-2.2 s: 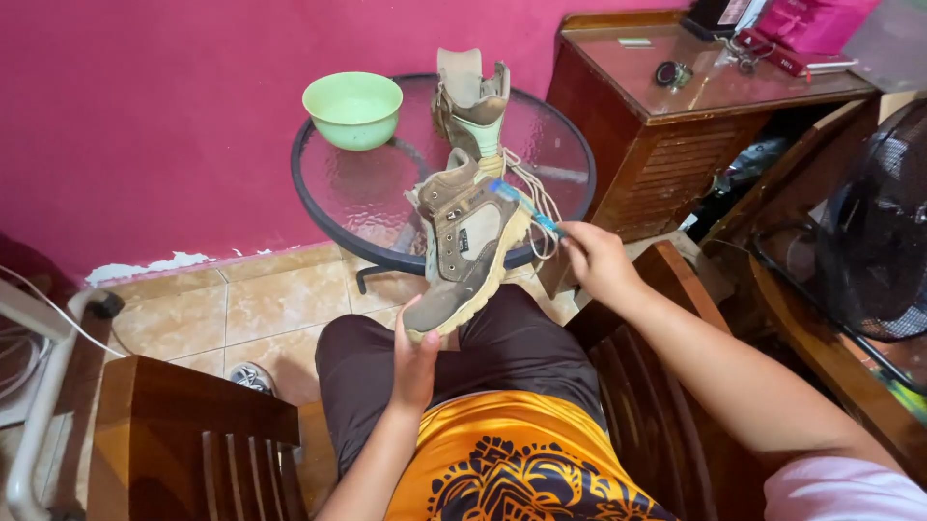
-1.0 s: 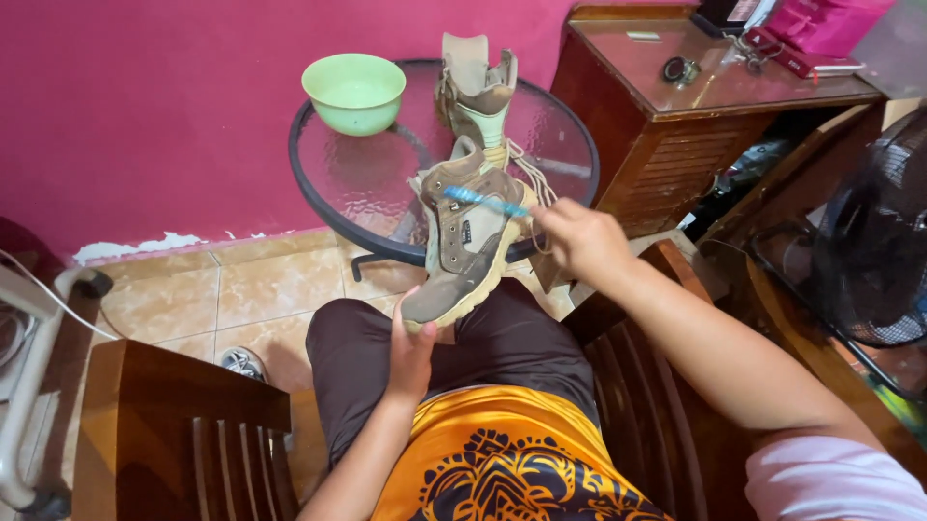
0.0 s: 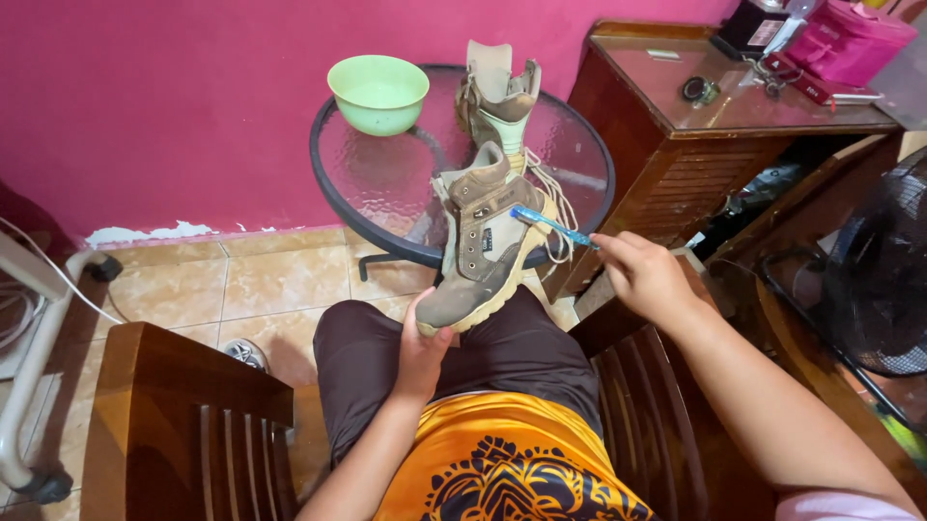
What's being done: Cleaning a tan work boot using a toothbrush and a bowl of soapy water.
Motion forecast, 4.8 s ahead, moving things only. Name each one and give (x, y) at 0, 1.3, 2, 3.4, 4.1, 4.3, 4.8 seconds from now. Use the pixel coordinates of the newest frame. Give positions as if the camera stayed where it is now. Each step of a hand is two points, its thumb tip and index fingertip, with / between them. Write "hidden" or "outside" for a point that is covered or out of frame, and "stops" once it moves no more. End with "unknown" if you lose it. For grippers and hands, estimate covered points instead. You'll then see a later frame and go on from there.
blue toothbrush: (555, 227) (573, 220) (550, 236) (563, 223) (538, 248) (559, 225) (529, 256)
right hand: (603, 258)/(590, 245) (604, 244)/(597, 231) (585, 263)/(575, 253) (607, 248)/(595, 236) (581, 265)/(566, 252) (605, 248)/(591, 235) (583, 270)/(562, 255)

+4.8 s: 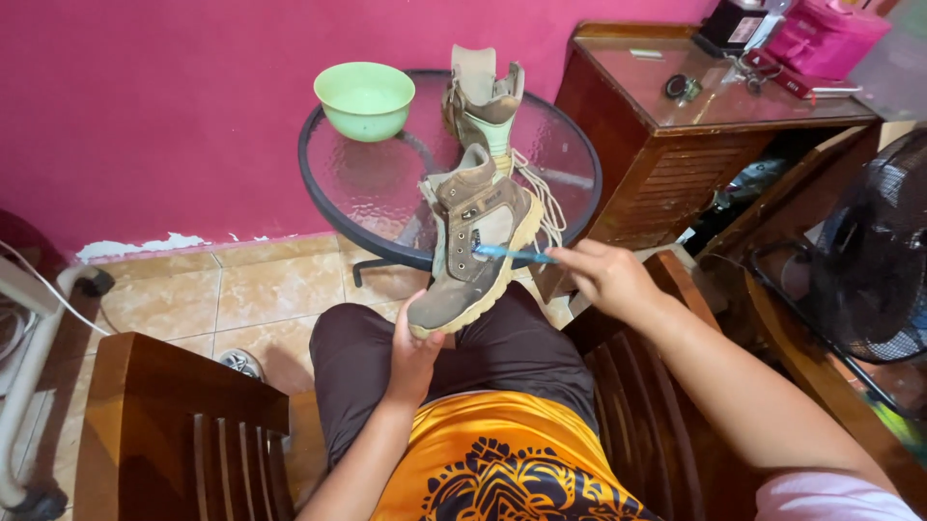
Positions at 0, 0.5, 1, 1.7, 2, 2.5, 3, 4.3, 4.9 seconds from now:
tan work boot: (474, 240) (474, 242) (473, 242) (475, 239) (473, 241) (472, 235) (439, 235) (418, 228) (410, 234)
blue toothbrush: (519, 255) (490, 282) (502, 273) (494, 297) (541, 239) (549, 233) (551, 229) (492, 102) (382, 74)
left hand: (441, 329)/(420, 290) (446, 331)/(422, 290) (441, 329)/(420, 289) (443, 330)/(423, 287) (444, 333)/(424, 288) (445, 312)/(423, 284) (402, 321)/(386, 296) (345, 282)/(357, 266) (374, 311)/(375, 295)
right hand: (571, 267)/(551, 253) (543, 299)/(524, 286) (557, 290)/(534, 279) (538, 303)/(527, 295) (575, 252)/(563, 242) (582, 251)/(574, 240) (586, 253)/(580, 231) (563, 120)/(530, 94) (401, 50)/(397, 63)

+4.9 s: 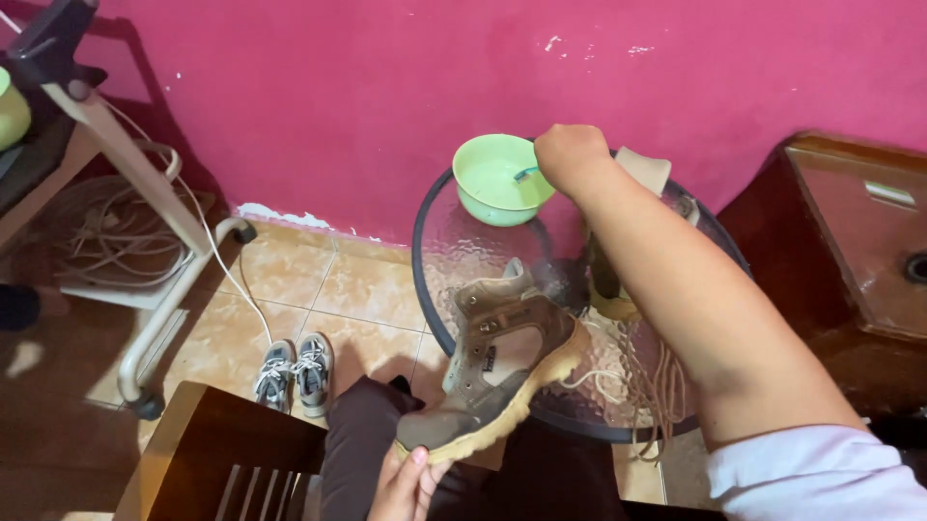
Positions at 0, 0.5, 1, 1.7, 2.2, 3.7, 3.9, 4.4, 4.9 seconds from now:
tan work boot: (494, 363) (499, 368) (492, 367) (495, 369) (509, 390) (504, 387) (506, 380) (500, 375) (494, 381)
blue toothbrush: (530, 171) (543, 183) (538, 176) (555, 312) (533, 490) (489, 517) (497, 502) (508, 499) (575, 439)
left hand: (423, 447)/(435, 416) (425, 454)/(431, 400) (424, 452)/(435, 408) (426, 453)/(432, 408) (472, 494)/(441, 418) outside/(454, 429) (468, 511)/(451, 421) (451, 494)/(448, 413) (446, 494)/(441, 413)
right hand: (559, 153)/(551, 162) (572, 164)/(562, 173) (586, 180)/(566, 182) (589, 361)/(572, 362) outside/(565, 514) outside outside outside (635, 508)/(607, 480)

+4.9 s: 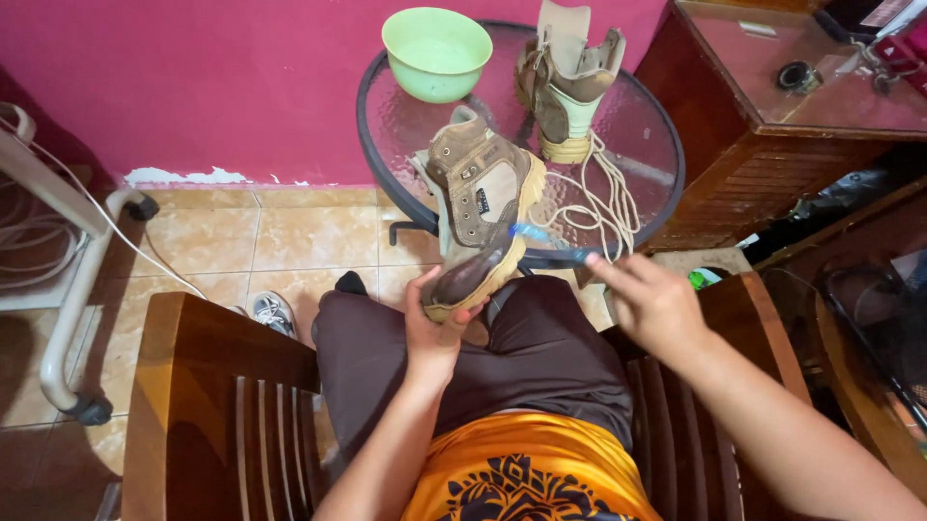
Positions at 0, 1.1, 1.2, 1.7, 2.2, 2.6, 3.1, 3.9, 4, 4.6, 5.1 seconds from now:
tan work boot: (479, 211) (510, 225) (513, 228) (509, 227) (505, 222) (505, 223) (510, 228) (496, 225) (489, 223) (500, 224) (505, 224)
blue toothbrush: (559, 246) (521, 304) (531, 289) (526, 290) (509, 321) (513, 319) (520, 295) (543, 283) (556, 263) (520, 303) (561, 253)
left hand: (463, 311)/(434, 264) (500, 341)/(455, 274) (499, 343)/(457, 276) (497, 342)/(452, 273) (494, 338)/(450, 271) (492, 341)/(449, 272) (495, 346)/(450, 276) (471, 333)/(431, 276) (452, 327)/(424, 275) (447, 314)/(432, 272) (471, 315)/(434, 270)
right hand: (618, 283)/(592, 266) (585, 328)/(555, 316) (597, 317)/(566, 303) (593, 322)/(559, 306) (580, 338)/(544, 330) (579, 342)/(547, 329) (581, 316)/(554, 308) (610, 309)/(581, 295) (622, 294)/(589, 275) (589, 340)/(560, 321) (625, 287)/(595, 271)

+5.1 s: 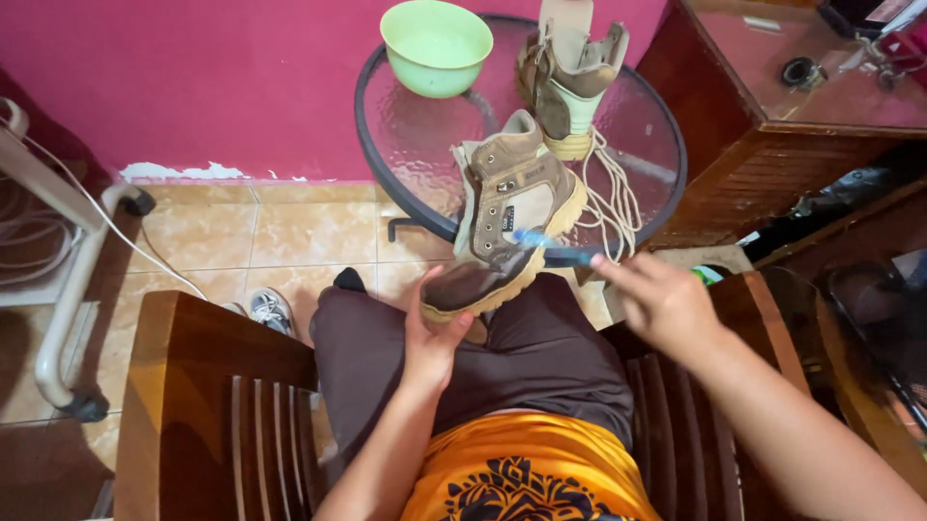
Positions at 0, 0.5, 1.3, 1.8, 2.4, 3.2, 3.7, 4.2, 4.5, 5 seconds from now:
tan work boot: (505, 220) (504, 217) (501, 216) (500, 215) (500, 214) (501, 217) (473, 213) (414, 199) (402, 202) (399, 204)
blue toothbrush: (562, 249) (575, 231) (568, 244) (558, 261) (542, 281) (540, 276) (589, 201) (521, 73) (473, 17) (458, 36)
left hand: (470, 312)/(432, 266) (468, 306)/(432, 267) (467, 305)/(433, 268) (462, 305)/(433, 268) (464, 304)/(433, 268) (469, 306)/(433, 269) (444, 304)/(403, 272) (398, 293)/(365, 262) (383, 291)/(353, 261) (375, 283)/(349, 256)
right hand: (627, 284)/(597, 267) (637, 271)/(610, 255) (637, 277)/(606, 262) (621, 295)/(595, 278) (613, 300)/(586, 289) (604, 298)/(578, 288) (637, 243)/(619, 225) (584, 108)/(557, 79) (517, 39)/(512, 31) (488, 26)/(485, 36)

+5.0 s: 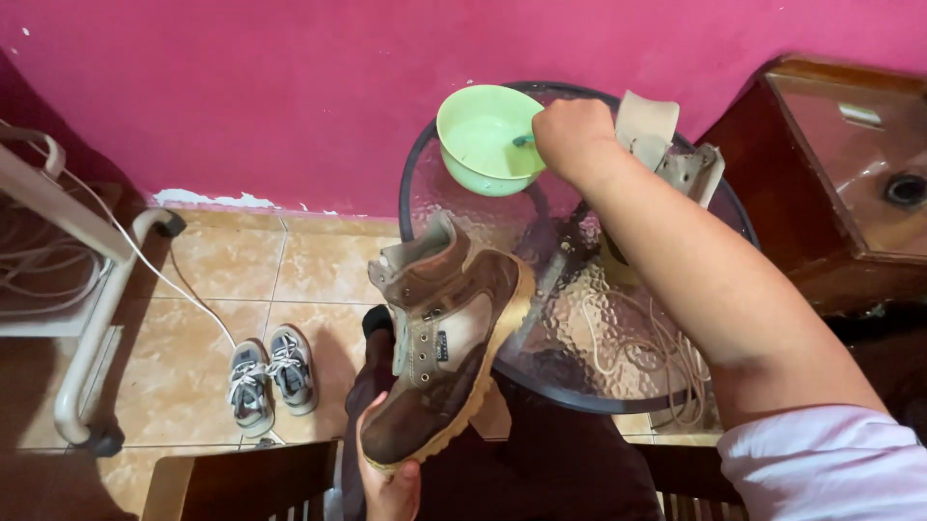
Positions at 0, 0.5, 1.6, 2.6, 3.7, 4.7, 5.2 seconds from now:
tan work boot: (443, 344) (445, 337) (501, 375) (516, 382) (516, 390) (515, 392) (503, 387)
blue toothbrush: (524, 140) (545, 138) (580, 469) outside outside (548, 478) (539, 468)
left hand: (411, 462)/(382, 397) (427, 458)/(389, 402) (530, 486)/(449, 413) (525, 500)/(447, 434) (522, 513)/(442, 436) (520, 506)/(443, 451) (518, 500)/(442, 447)
right hand: (561, 137)/(554, 142) (597, 159)/(582, 161) (638, 503)/(609, 476) outside outside outside/(599, 514) outside/(588, 497)

